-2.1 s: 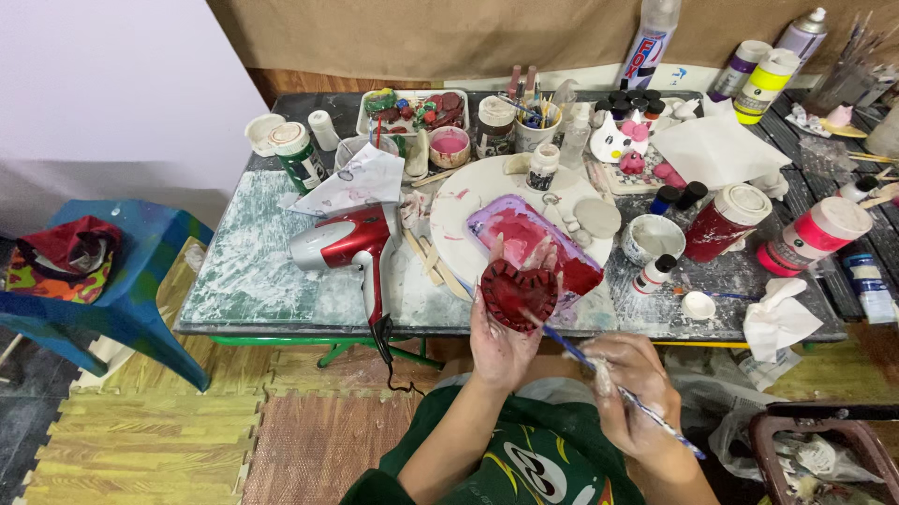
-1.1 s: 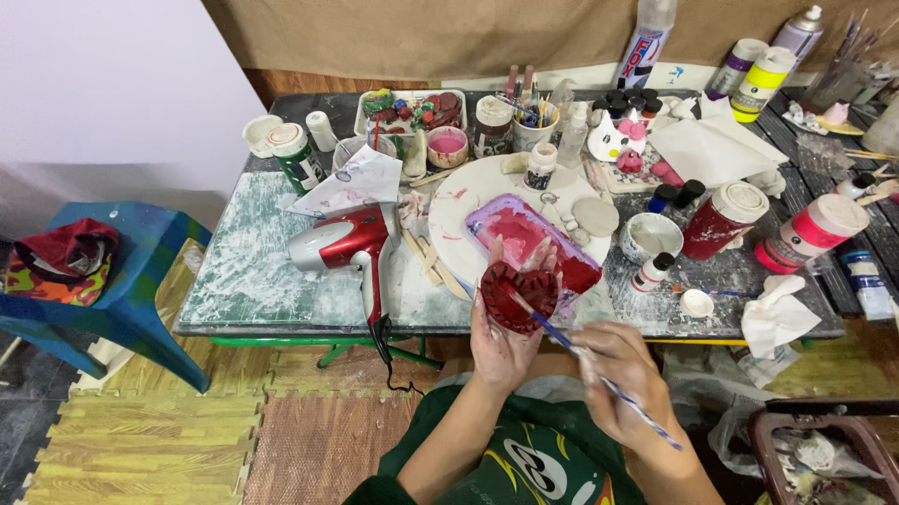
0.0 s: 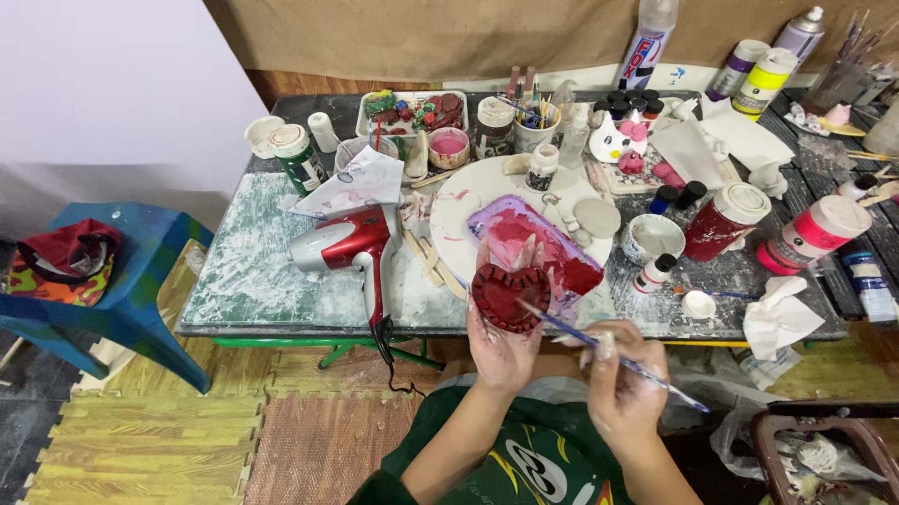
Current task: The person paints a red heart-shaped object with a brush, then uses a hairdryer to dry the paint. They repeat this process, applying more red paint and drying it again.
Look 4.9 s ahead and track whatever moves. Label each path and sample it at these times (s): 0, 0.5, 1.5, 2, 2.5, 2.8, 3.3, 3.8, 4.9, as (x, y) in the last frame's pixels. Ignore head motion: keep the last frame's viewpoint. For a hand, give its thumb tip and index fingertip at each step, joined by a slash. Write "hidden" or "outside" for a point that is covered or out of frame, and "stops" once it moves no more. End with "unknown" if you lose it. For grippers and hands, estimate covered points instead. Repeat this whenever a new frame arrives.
red heart-shaped clay piece: (510, 297) (507, 298) (498, 299) (483, 287) (489, 285) (491, 283) (493, 285) (501, 291) (504, 297)
blue-handled paintbrush: (614, 356) (599, 366) (576, 376) (672, 305) (647, 304) (650, 303) (643, 296) (626, 375) (594, 361)
left hand: (473, 296)/(501, 260) (471, 294)/(482, 249) (462, 302)/(471, 255) (453, 287)/(455, 250) (463, 284)/(463, 245) (463, 284)/(466, 245) (464, 285)/(468, 247) (465, 289)/(477, 248) (467, 298)/(479, 253)
right hand: (600, 349)/(617, 347) (588, 349)/(587, 346) (565, 364)/(556, 360) (670, 294)/(669, 296) (628, 291)/(627, 293) (631, 290)/(641, 298) (626, 285)/(631, 288) (621, 354)/(614, 353) (584, 335)/(577, 332)

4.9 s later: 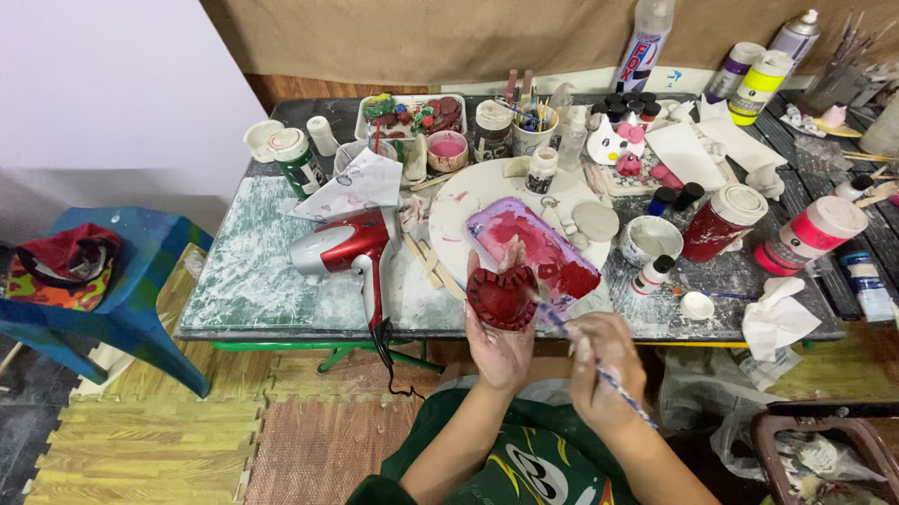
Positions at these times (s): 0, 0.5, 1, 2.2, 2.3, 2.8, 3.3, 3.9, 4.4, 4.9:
blue-handled paintbrush: (593, 361) (605, 371) (583, 378) (603, 353) (589, 365) (596, 347) (604, 348) (599, 365) (591, 351) (645, 359)
right hand: (582, 335)/(575, 332) (593, 340)/(584, 330) (567, 352)/(563, 351) (589, 329)/(588, 326) (569, 341)/(571, 346) (579, 332)/(586, 328) (588, 328)/(592, 328) (580, 340)/(578, 339) (575, 331)/(578, 328) (654, 346)/(640, 346)

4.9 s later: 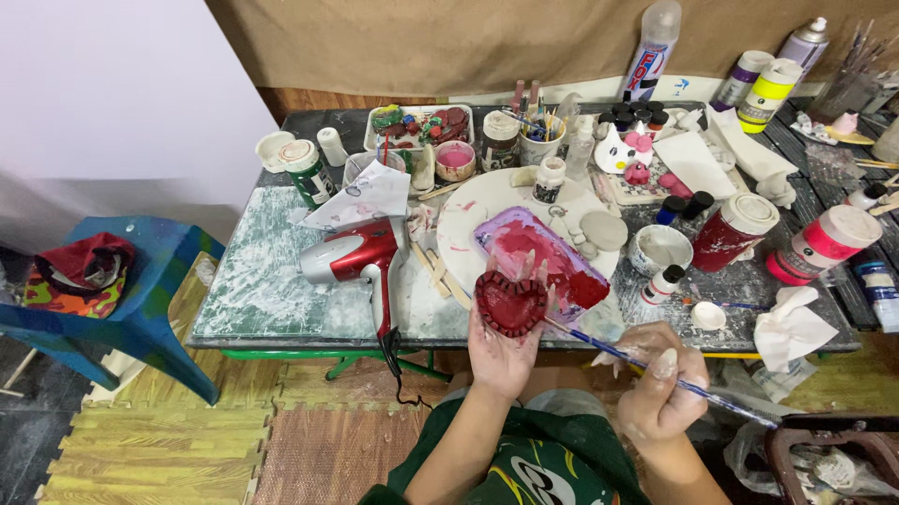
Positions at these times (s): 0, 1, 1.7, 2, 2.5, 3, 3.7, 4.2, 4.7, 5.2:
blue-handled paintbrush: (655, 372) (586, 376) (578, 372) (582, 381) (579, 385) (592, 386) (603, 372) (585, 363) stops
left hand: (478, 293)/(497, 256) (482, 297)/(500, 261) (488, 302)/(503, 261) (481, 305)/(498, 263) (476, 306)/(487, 263) (470, 309)/(481, 263) stops
right hand: (665, 359)/(650, 359) (569, 369)/(571, 359) (554, 360)/(559, 350) (560, 362)/(567, 355) (562, 372)/(567, 365) (582, 364)/(578, 361) (599, 354)/(592, 350) (577, 349)/(573, 347) (587, 348)/(574, 356) (579, 345)/(566, 349)

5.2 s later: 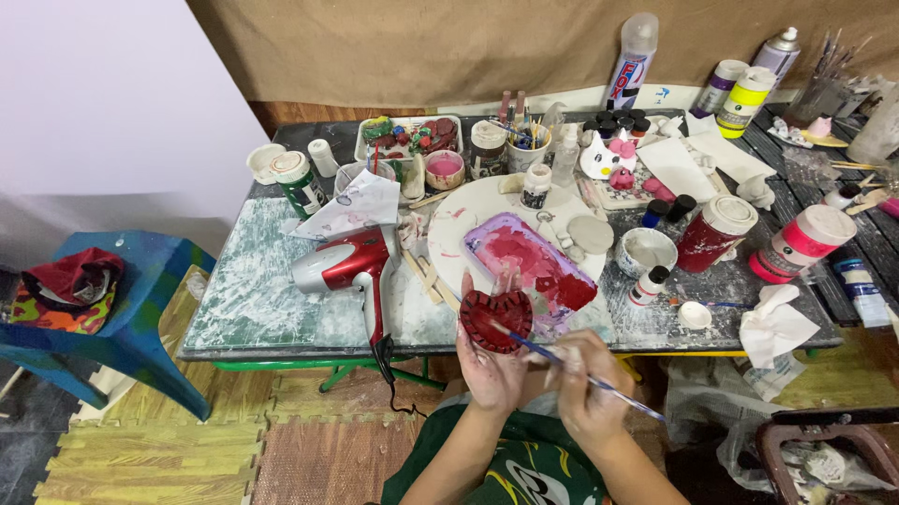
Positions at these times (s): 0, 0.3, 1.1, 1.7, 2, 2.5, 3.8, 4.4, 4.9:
blue-handled paintbrush: (577, 370) (589, 376) (577, 395) (578, 396) (602, 374) (569, 372) (593, 352) (587, 364) (566, 359)
right hand: (569, 346)/(556, 351) (576, 348)/(567, 359) (555, 379)/(558, 375) (556, 377)/(558, 370) (587, 356)/(582, 355) (546, 362)/(556, 355) (580, 337)/(572, 349) (564, 350)/(568, 353) (552, 350)/(554, 349)

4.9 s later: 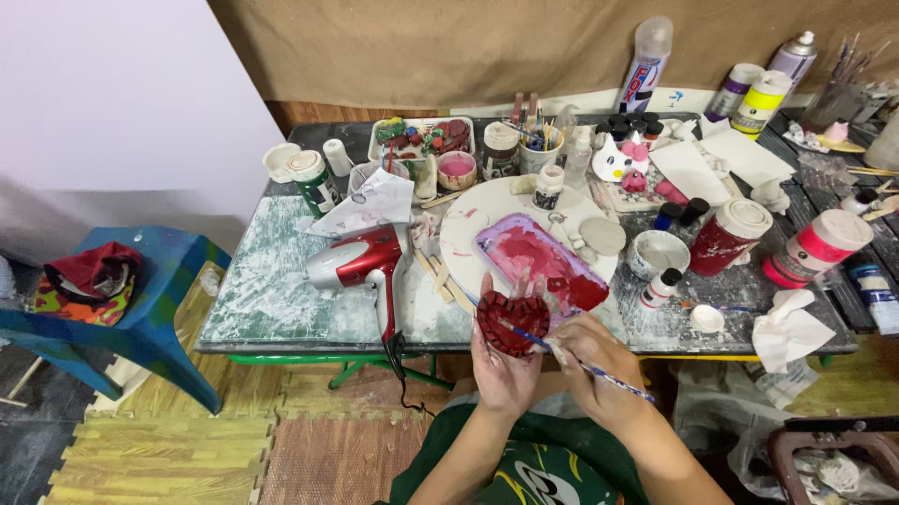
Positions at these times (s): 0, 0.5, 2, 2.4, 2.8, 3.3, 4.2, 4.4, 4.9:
red heart-shaped clay piece: (513, 323) (514, 327) (429, 319) (429, 316) (427, 319) (431, 321) (382, 330) (329, 348) (319, 363)
blue-handled paintbrush: (576, 361) (607, 383) (611, 306) (564, 285) (576, 266) (581, 261) (568, 262) stops
left hand: (473, 320)/(488, 273) (479, 324)/(492, 275) (398, 312)/(415, 280) (396, 314)/(414, 279) (393, 318)/(410, 283) (398, 319)/(413, 285) (345, 330)/(361, 291) (289, 362)/(297, 316) (278, 372)/(285, 329)
right hand: (562, 351)/(564, 350) (579, 365)/(587, 370) (599, 291)/(585, 271) (547, 288)/(541, 266) (579, 277)/(571, 257) (588, 281)/(579, 257) (515, 315)/(521, 293) (374, 311)/(394, 275) (377, 293)/(382, 281)

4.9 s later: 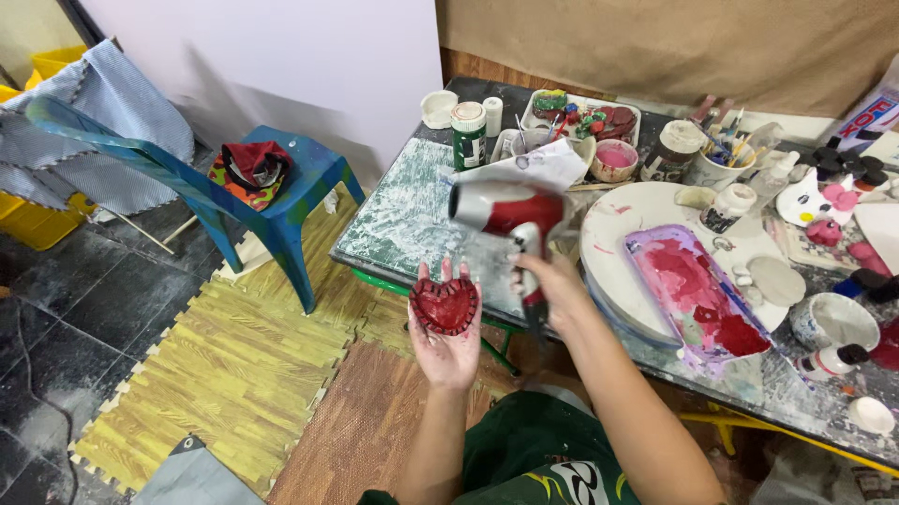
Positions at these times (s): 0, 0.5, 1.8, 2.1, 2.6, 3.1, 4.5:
red heart-shaped clay piece: (444, 306) (548, 272) (577, 284) (571, 289) (574, 291) (579, 294) (579, 306)
red and silver hairdryer: (514, 213) (730, 233) (708, 305) (678, 297) (691, 315) (695, 313) (704, 324)
left hand: (409, 301)/(422, 264) (514, 265)/(533, 226) (552, 282)/(566, 241) (554, 288)/(571, 245) (552, 289)/(566, 248) (558, 288)/(592, 259) (557, 292)/(591, 271)
right hand: (513, 258)/(518, 248) (697, 322)/(674, 336) (709, 369)/(754, 352) (687, 365)/(736, 336) (707, 375)/(744, 352) (711, 373)/(748, 347) (726, 373)/(781, 340)

